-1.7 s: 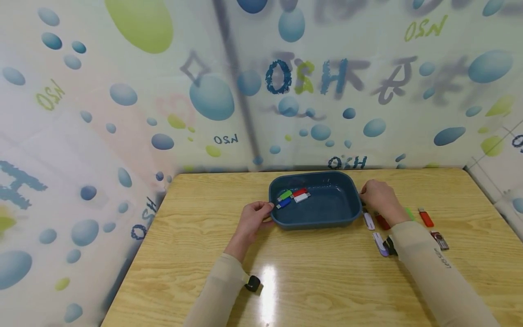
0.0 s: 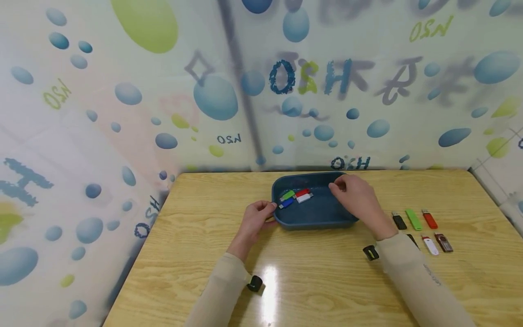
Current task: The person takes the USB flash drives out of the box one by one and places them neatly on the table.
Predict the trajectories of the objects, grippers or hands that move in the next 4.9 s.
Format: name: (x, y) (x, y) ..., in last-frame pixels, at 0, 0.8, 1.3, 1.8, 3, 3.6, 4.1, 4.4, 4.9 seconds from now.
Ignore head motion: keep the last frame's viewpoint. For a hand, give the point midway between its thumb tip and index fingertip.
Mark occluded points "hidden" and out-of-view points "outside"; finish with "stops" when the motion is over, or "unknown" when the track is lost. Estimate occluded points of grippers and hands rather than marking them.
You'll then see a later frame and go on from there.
white USB flash drive: (304, 197) (302, 199) (303, 201) hidden (316, 198) (339, 189) (369, 185) (378, 188) (384, 191)
right hand: (329, 187) (299, 197) (299, 202) (305, 204) (315, 203) (334, 191) (363, 187) (373, 190) (380, 194)

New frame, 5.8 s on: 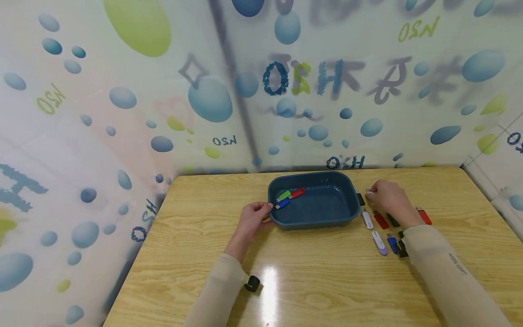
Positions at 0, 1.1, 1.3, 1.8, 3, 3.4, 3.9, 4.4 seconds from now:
right hand: (367, 198) (367, 190) (362, 185) (322, 186) (290, 200) (292, 200) (294, 199) (301, 194)

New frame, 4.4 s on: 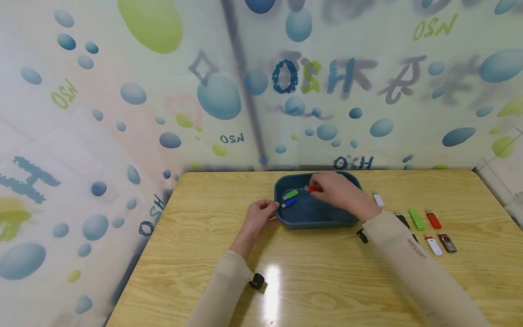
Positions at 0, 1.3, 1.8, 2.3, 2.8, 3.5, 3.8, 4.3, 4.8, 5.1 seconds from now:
red USB flash drive: (312, 189) (364, 186) (383, 185) (393, 186) (392, 186) (392, 189) (390, 191) stops
right hand: (308, 193) (358, 191) (378, 192) (389, 192) (388, 191) (389, 194) (387, 196) stops

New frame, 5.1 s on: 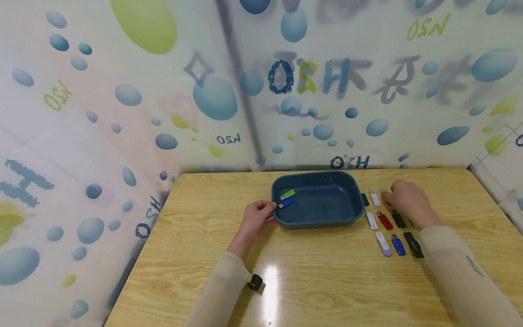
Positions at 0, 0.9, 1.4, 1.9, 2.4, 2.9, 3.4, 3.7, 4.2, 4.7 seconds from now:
blue USB flash drive: (287, 203) (287, 203) (287, 203) (284, 204) (284, 206) (284, 207) (284, 207) (288, 202) (307, 190) (335, 189)
right hand: (385, 198) (319, 187) (291, 199) (280, 206) (277, 207) (279, 208) (280, 208) (283, 203) (299, 193) (326, 191)

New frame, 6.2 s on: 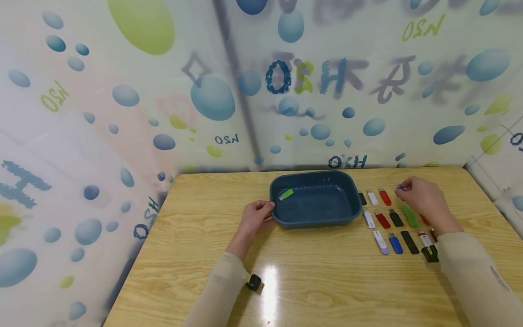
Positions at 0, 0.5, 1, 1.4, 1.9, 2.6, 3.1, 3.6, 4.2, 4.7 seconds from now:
right hand: (397, 191) (397, 197) (396, 199) (397, 200) (392, 186) (326, 186) (300, 196) (286, 202) (278, 202) (278, 203)

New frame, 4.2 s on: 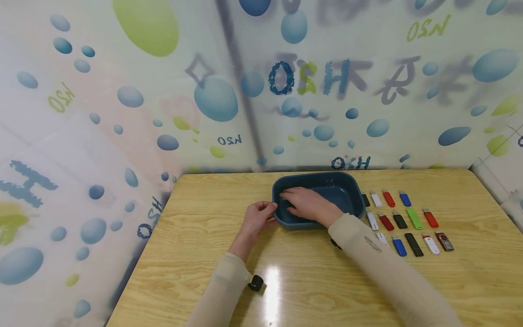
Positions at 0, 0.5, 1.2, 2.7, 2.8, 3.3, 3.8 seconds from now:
green USB flash drive: hidden hidden (290, 206) (360, 184) (367, 183) (397, 184) hidden
right hand: (280, 203) (280, 204) (285, 205) (352, 187) (358, 187) (391, 187) unknown

